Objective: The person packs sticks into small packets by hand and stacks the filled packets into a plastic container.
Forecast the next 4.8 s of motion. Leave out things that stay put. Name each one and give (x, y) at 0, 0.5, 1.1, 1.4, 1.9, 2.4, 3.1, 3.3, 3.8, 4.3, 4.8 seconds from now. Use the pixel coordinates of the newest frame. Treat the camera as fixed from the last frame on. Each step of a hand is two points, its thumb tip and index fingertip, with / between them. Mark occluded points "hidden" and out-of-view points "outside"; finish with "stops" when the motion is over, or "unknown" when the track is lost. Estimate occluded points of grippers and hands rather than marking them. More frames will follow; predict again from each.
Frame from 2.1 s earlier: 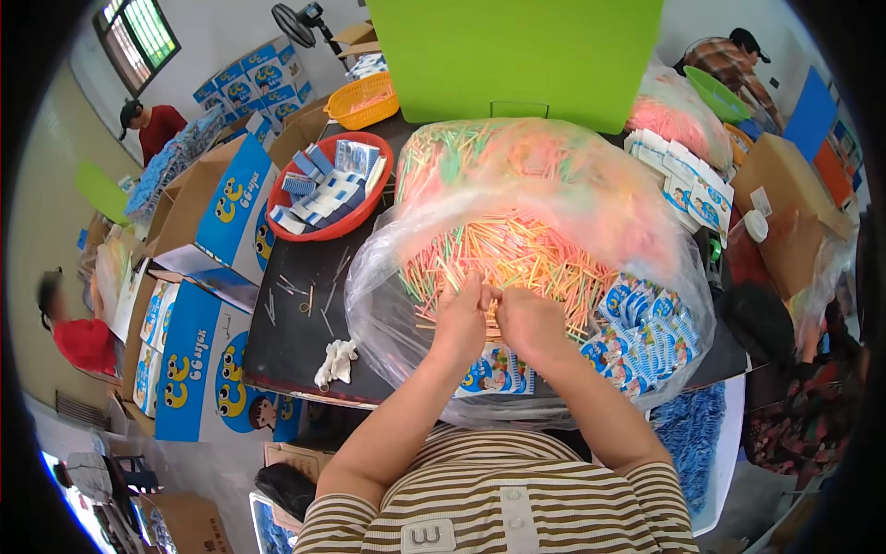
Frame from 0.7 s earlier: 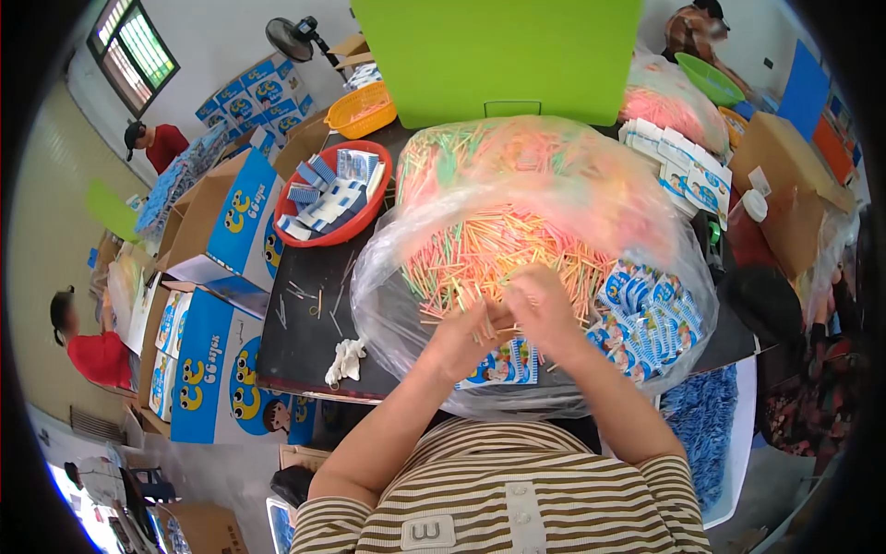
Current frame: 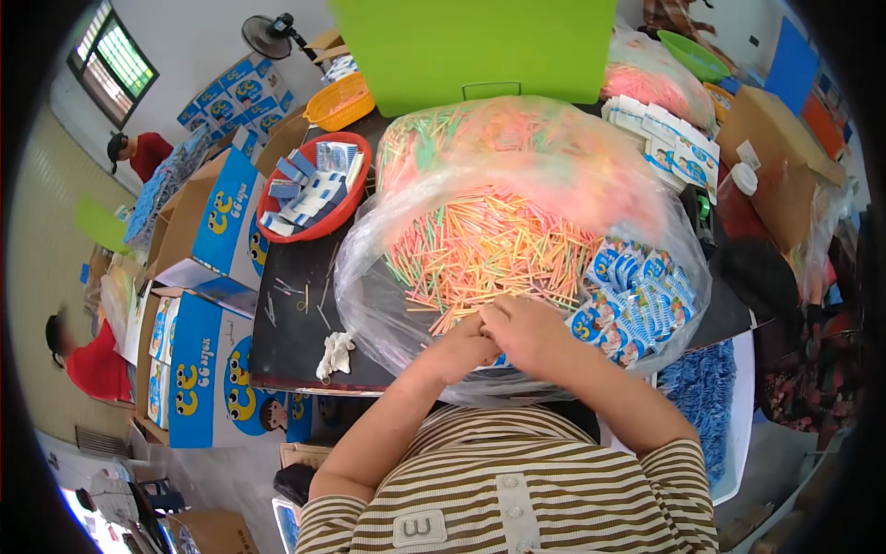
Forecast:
small bunch of colored sticks: (517, 311) (536, 317) (522, 316) (521, 309) (513, 302) (499, 304) hidden hidden hidden hidden hidden
small blue and white packet: (494, 360) (494, 360) (494, 360) (490, 345) (485, 343) (483, 346) (479, 333) (491, 338) hidden hidden hidden
left hand: (504, 349)/(512, 330) (478, 336)/(477, 288) (478, 323)/(478, 324) (483, 326)/(482, 317) (486, 324)/(486, 318) (482, 327)/(481, 325) (472, 319)/(479, 305) (481, 332)/(485, 317) (578, 324)/(581, 313) (580, 348)/(588, 335) (607, 336)/(616, 322)
right hand: (490, 338)/(491, 317) (551, 341)/(546, 333) (528, 320)/(525, 317) (538, 309)/(532, 302) (531, 300)/(524, 294) (517, 306)/(510, 297) (525, 257)/(528, 238) (512, 325)/(503, 285) (635, 351)/(658, 322) (632, 349)/(650, 326) (632, 343)/(640, 324)

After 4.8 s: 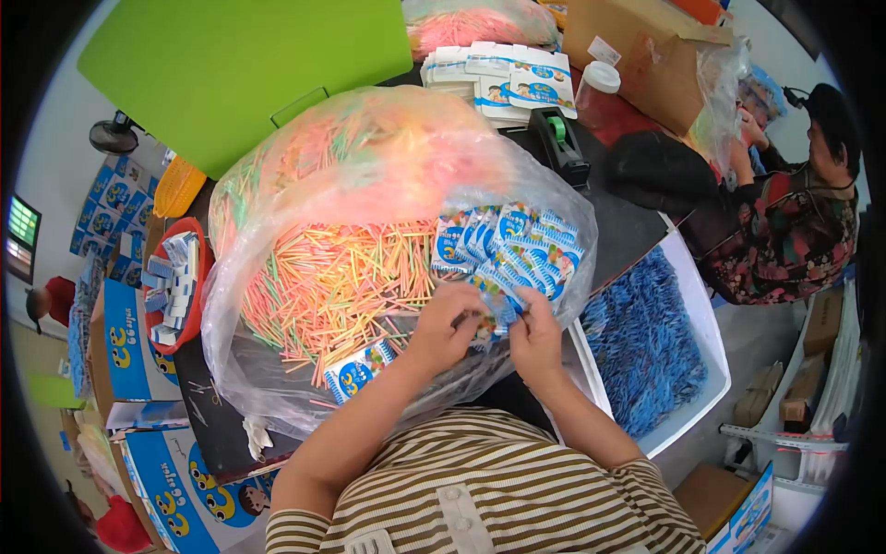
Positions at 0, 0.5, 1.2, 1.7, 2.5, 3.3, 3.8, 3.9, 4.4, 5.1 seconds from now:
large bundle of blue packets: (500, 299) (478, 316) (469, 324) (446, 343) (453, 342) (431, 339) (425, 346) (427, 343) (484, 304) (443, 340)
left hand: (477, 327)/(480, 310) (468, 340)/(453, 264) (467, 337)/(449, 280) (470, 350)/(428, 285) (467, 367)/(443, 296) (466, 371)/(440, 300) (464, 373)/(441, 306) (461, 366)/(443, 311) (491, 331)/(486, 278) (482, 358)/(454, 297)
right hand: (514, 319)/(515, 296) (510, 292)/(493, 273) (509, 351)/(513, 341) (477, 343)/(500, 283) (506, 304)/(468, 303) (476, 344)/(471, 336) (465, 345)/(455, 335) (481, 336)/(472, 325) (530, 295)/(542, 278) (481, 313)/(464, 307)

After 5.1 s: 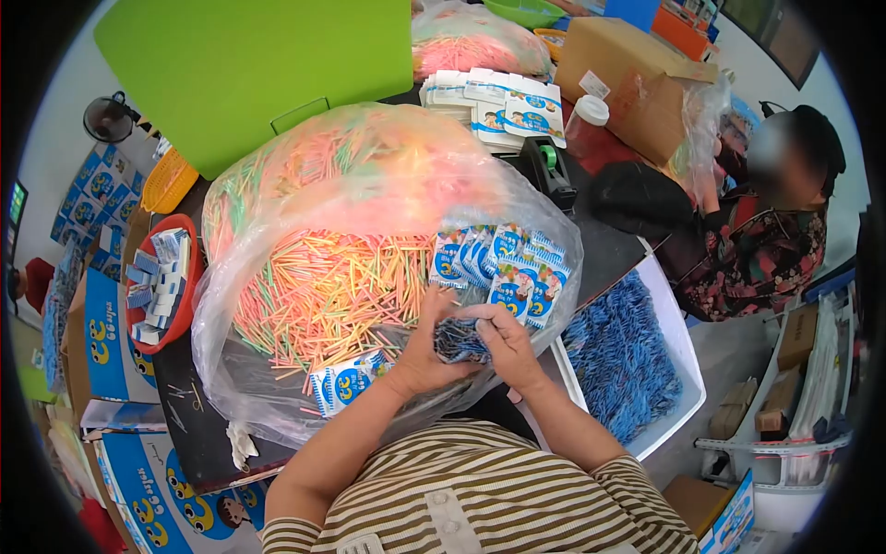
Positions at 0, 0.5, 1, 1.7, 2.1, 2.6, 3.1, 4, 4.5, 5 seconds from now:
large bundle of blue packets: (461, 339) (488, 338) (525, 326) (525, 319) (477, 332) (477, 321) (481, 325) (477, 320) (471, 318) (470, 319)
left hand: (478, 366)/(453, 307) (498, 370)/(486, 319) (528, 356)/(519, 307) (522, 344)/(525, 296) (482, 363)/(483, 321) (478, 360)/(481, 313) (488, 368)/(489, 319) (491, 373)/(437, 279) (483, 370)/(436, 284) (483, 360)/(459, 286)
right hand: (480, 322)/(464, 316) (526, 290)/(536, 275) (551, 287)/(558, 278) (544, 292)/(555, 271) (493, 313)/(508, 254) (508, 287)/(506, 282) (490, 276)/(488, 260) (498, 289)/(488, 258) (499, 276)/(469, 268) (515, 303)/(472, 293)

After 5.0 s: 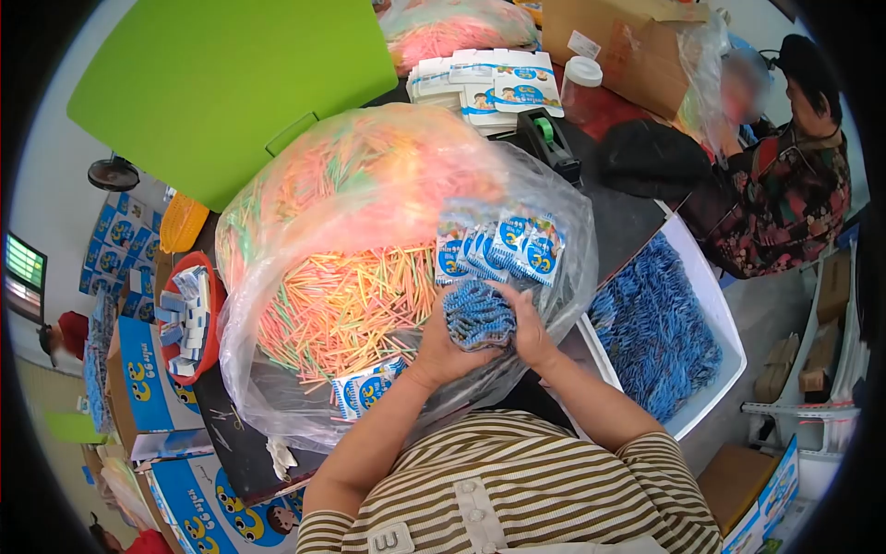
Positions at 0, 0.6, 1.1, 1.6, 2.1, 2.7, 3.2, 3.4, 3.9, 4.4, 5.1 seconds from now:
large bundle of blue packets: (478, 316) (483, 315) (478, 293) (614, 351) (665, 305) (627, 280) (600, 263) (602, 259) (598, 253) (597, 255) (606, 256)
left hand: (499, 355)/(465, 282) (502, 349)/(471, 286) (496, 320)/(484, 277) (591, 352)/(627, 323) (636, 332)/(661, 316) (569, 358)/(584, 348) (562, 358)/(579, 352) stops
right hand: (519, 295)/(476, 288) (524, 270)/(490, 288) (547, 278)/(523, 259) (617, 339)/(608, 312) (669, 303)/(674, 287) (580, 243)/(584, 238) (617, 230)/(610, 244) (616, 233)/(607, 236) (597, 264)/(609, 230) (597, 262)/(609, 233) (603, 257)/(619, 227)

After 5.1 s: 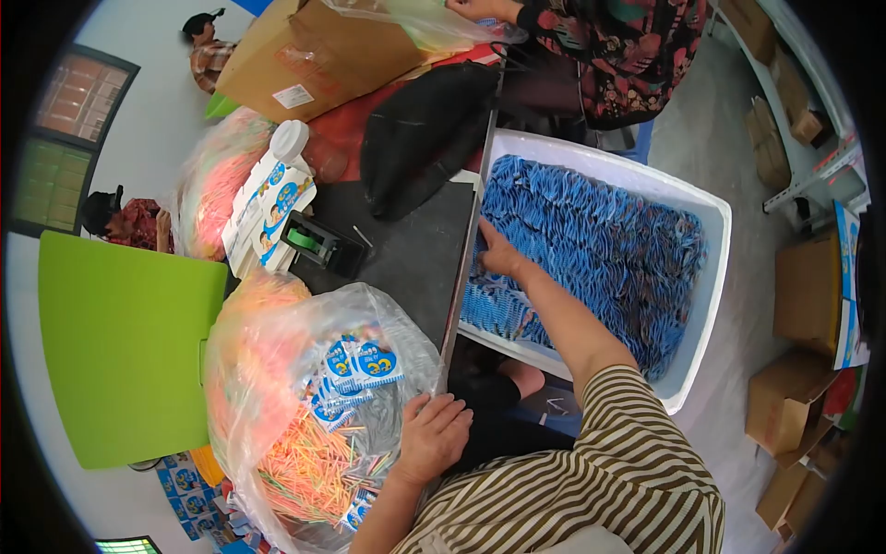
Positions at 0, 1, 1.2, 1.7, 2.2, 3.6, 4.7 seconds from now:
smaller bundle of blue packets: (354, 371) (344, 377) (350, 365) (354, 362) (363, 366) (364, 438) (365, 447)
left hand: (465, 425)/(470, 415) (303, 402)/(303, 407) (301, 379)/(309, 379) (328, 376)/(319, 366) (358, 401)/(330, 391) (390, 474)/(327, 432) (383, 473)/(323, 439)
right hand: (476, 258)/(469, 213) (384, 377)/(386, 373) (357, 341)/(352, 326) (354, 357)/(337, 320) (368, 376)/(343, 322) (371, 472)/(336, 410) (376, 472)/(325, 434)

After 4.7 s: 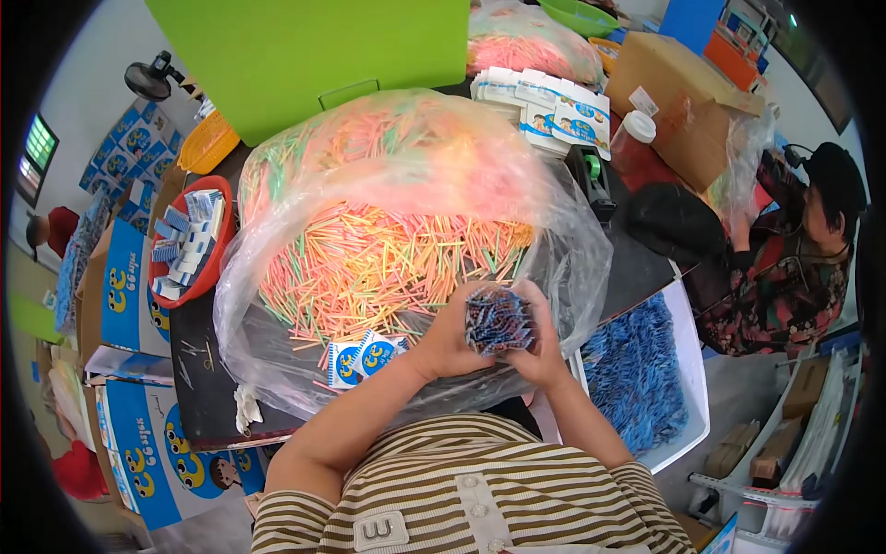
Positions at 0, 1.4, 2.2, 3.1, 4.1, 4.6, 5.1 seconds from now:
smaller bundle of blue packets: (498, 321) (642, 350) (603, 315) (612, 313) (613, 321) stops
left hand: (499, 354)/(487, 280) (566, 371)/(592, 362) (558, 376)/(576, 365) unknown
right hand: (505, 349)/(517, 282) (635, 343)/(644, 340) (589, 296)/(610, 306) (620, 306)/(617, 323) (610, 337)/(618, 323) (598, 325)/(623, 313) (628, 314)/(639, 305)

